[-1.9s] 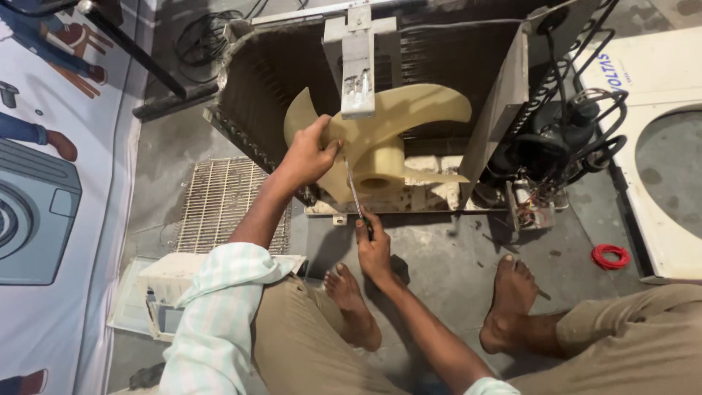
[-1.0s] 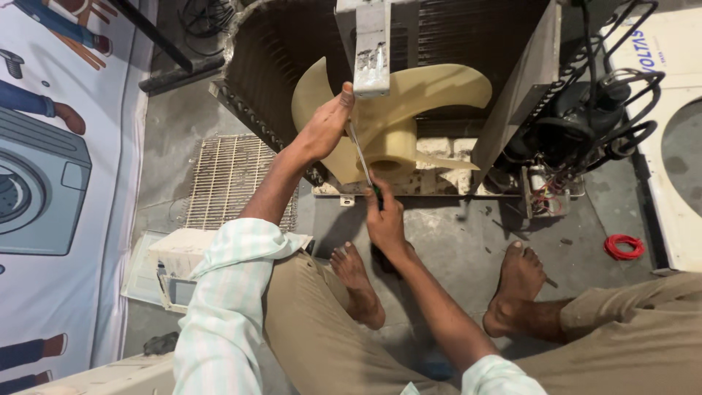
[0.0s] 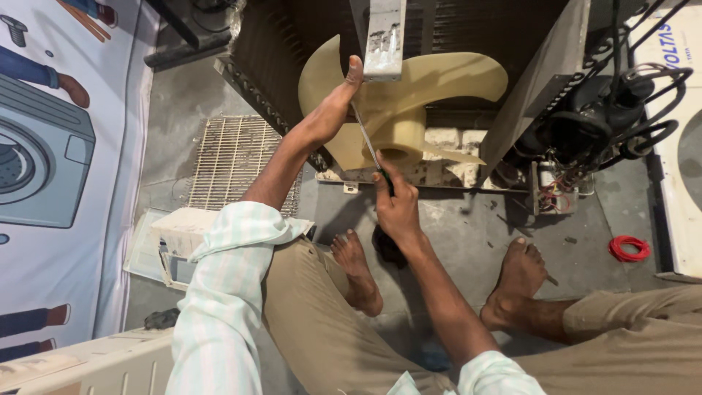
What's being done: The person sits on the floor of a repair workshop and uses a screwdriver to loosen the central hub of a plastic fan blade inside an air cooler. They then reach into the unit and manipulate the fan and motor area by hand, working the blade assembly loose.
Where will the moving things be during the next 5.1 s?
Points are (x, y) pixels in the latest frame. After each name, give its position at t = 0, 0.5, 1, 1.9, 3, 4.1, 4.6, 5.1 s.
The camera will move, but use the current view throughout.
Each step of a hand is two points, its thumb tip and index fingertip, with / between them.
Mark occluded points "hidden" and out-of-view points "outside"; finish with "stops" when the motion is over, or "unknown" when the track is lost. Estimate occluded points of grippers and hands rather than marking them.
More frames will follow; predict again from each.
green-handled screwdriver: (372, 151) (377, 148) (392, 152) (365, 180) (354, 177) (362, 184) (346, 203) (379, 172)
left hand: (352, 64)/(380, 73) (357, 64)/(384, 73) (364, 83)/(366, 72) (374, 95)/(380, 73) (369, 89)/(369, 83) (374, 84)/(377, 72) (402, 101)/(396, 91) (348, 83)/(316, 40)
right hand: (377, 178)/(380, 157) (384, 176)/(386, 156) (390, 175)/(379, 168) (360, 191)/(346, 192) (356, 192)/(352, 184) (358, 206)/(345, 203) (349, 212)/(331, 217) (381, 190)/(373, 185)

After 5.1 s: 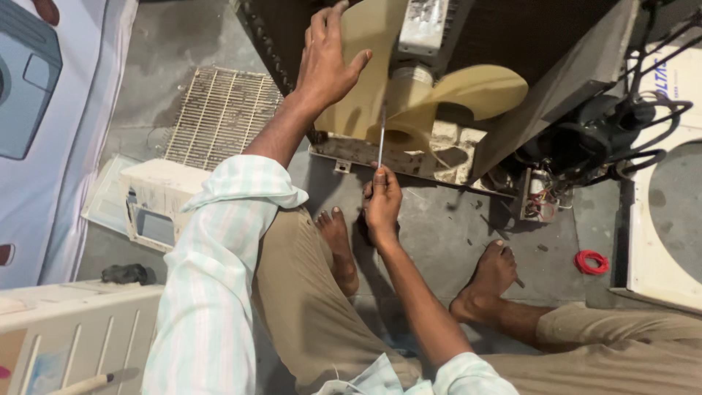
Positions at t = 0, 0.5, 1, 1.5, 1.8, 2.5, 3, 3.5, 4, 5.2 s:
green-handled screwdriver: (381, 154) (368, 156) (359, 160) (365, 151) (372, 148) (406, 131) (390, 134) (385, 143) (363, 153) (390, 141)
left hand: (368, 53)/outside (362, 58)/(344, 46) (366, 60)/(348, 59) (364, 63)/(346, 62) (365, 66)/(351, 62) (368, 65)/(356, 59) stops
right hand: (380, 172)/(372, 166) (365, 176)/(372, 156) (362, 172)/(363, 155) (367, 162)/(363, 153) (371, 163)/(365, 166) (398, 153)/(391, 152) (379, 166)/(381, 150) (379, 166)/(380, 150) (368, 167)/(369, 150) (387, 159)/(389, 144)

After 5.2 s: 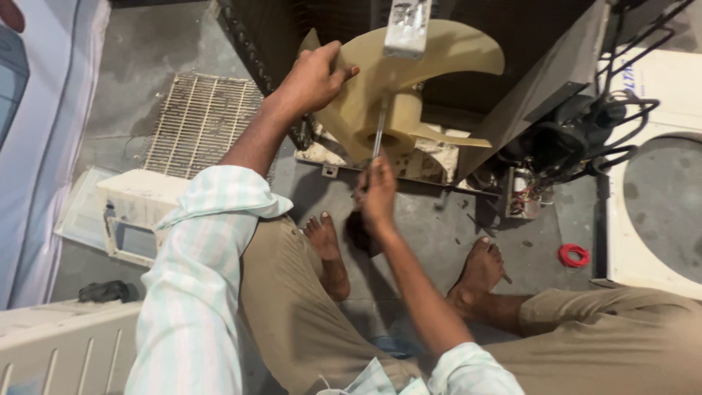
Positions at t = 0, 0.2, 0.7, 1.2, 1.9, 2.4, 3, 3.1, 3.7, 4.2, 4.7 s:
green-handled screwdriver: (377, 145) (391, 136) (391, 129) (430, 118) (394, 119) (402, 120) (421, 116) (405, 117) (445, 116) (416, 120) (440, 117)
left hand: (355, 68)/(341, 62) (354, 70)/(339, 63) (352, 70)/(338, 63) (350, 74)/(339, 56) (351, 72)/(340, 62) (356, 72)/(342, 59) (365, 72)/(351, 60) (367, 72)/(353, 57) (373, 73)/(358, 60) (378, 71)/(368, 58) (379, 73)/(372, 59)
right hand: (375, 163)/(376, 147) (395, 149)/(388, 150) (389, 150)/(389, 130) (417, 138)/(427, 119) (404, 140)/(407, 118) (394, 149)/(399, 128) (410, 136)/(425, 112) (412, 136)/(424, 113) (422, 143)/(435, 125) (417, 138)/(426, 118) (423, 145)/(437, 125)

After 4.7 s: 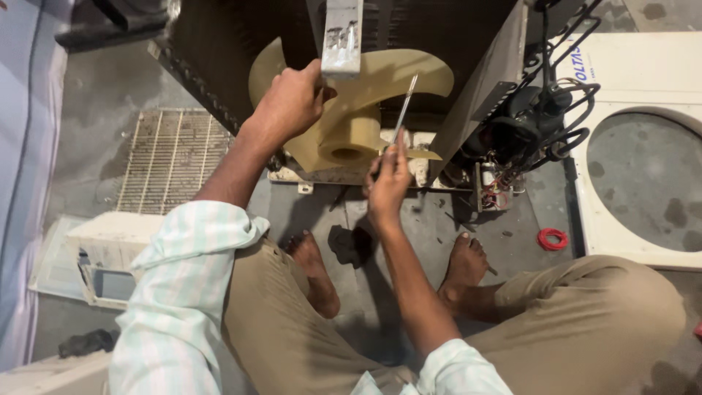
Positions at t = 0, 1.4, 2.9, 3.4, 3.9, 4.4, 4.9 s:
green-handled screwdriver: (397, 125) (375, 131) (377, 130) (372, 127) (360, 130) (353, 140) (326, 161)
left hand: (329, 91)/(321, 78) (337, 92)/(336, 78) (337, 93)/(338, 81) (338, 89)/(338, 78) (340, 89)/(337, 78) (328, 93)/(325, 83) (323, 113)/(328, 106)
right hand: (384, 154)/(396, 133) (377, 151)/(386, 128) (368, 158)/(372, 138) (368, 152)/(360, 152) (363, 158)/(364, 132) (359, 159)/(359, 134) (323, 185)/(333, 157)

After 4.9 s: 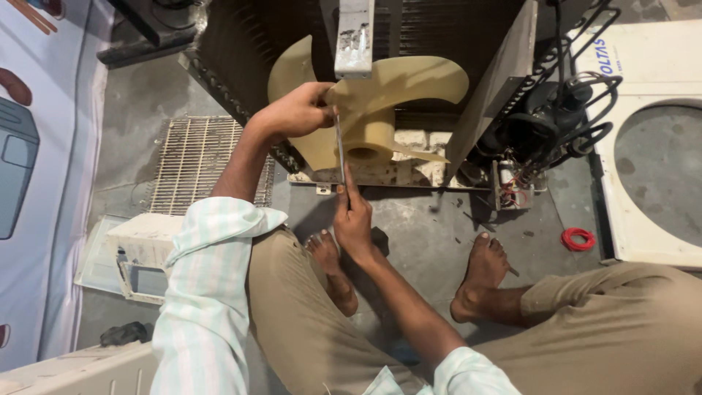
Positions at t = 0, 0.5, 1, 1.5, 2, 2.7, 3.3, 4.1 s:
green-handled screwdriver: (341, 161) (351, 155) (390, 149) (390, 147) (385, 163) (349, 184) (365, 166) (389, 170)
left hand: (338, 115)/(343, 108) (334, 77)/(347, 95) (347, 86)/(338, 115) (353, 89)/(351, 108) (354, 92)/(356, 98) (373, 90)/(362, 109) (354, 89)/(347, 114) (370, 93)/(357, 116)
right hand: (339, 184)/(348, 157) (350, 175)/(355, 148) (382, 168)/(372, 161) (393, 150)/(383, 156) (387, 164)/(391, 147) (356, 186)/(348, 180) (362, 181)/(364, 163) (383, 175)/(380, 163)

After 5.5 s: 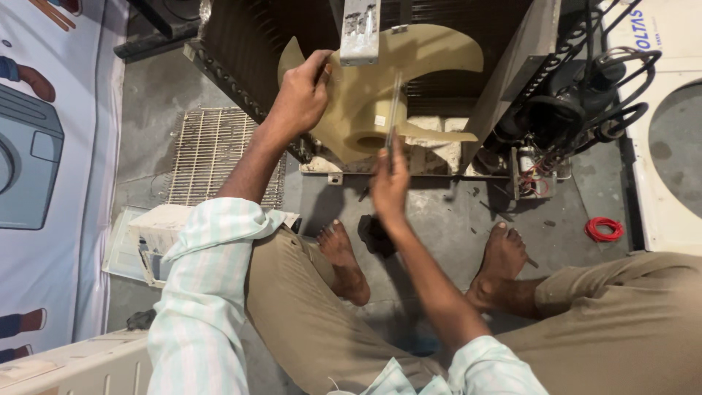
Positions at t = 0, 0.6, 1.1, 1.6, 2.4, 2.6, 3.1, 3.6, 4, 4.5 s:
green-handled screwdriver: (392, 123) (370, 140) (395, 128) (384, 129) (410, 115) (381, 122) (341, 152) (408, 117) (394, 122) (382, 123)
left hand: (328, 67)/(333, 55) (325, 72)/(336, 47) (321, 75)/(333, 52) (318, 71)/(324, 51) (325, 76)/(334, 51) (326, 74)/(336, 49) (332, 73)/(345, 51) (337, 73)/(347, 59) stops
right hand: (377, 156)/(388, 134) (373, 162)/(374, 149) (392, 151)/(400, 132) (382, 152)/(381, 132) (396, 141)/(397, 133) (380, 144)/(375, 142) (351, 161)/(354, 134) (394, 147)/(405, 124) (380, 154)/(388, 129) (376, 154)/(384, 129)

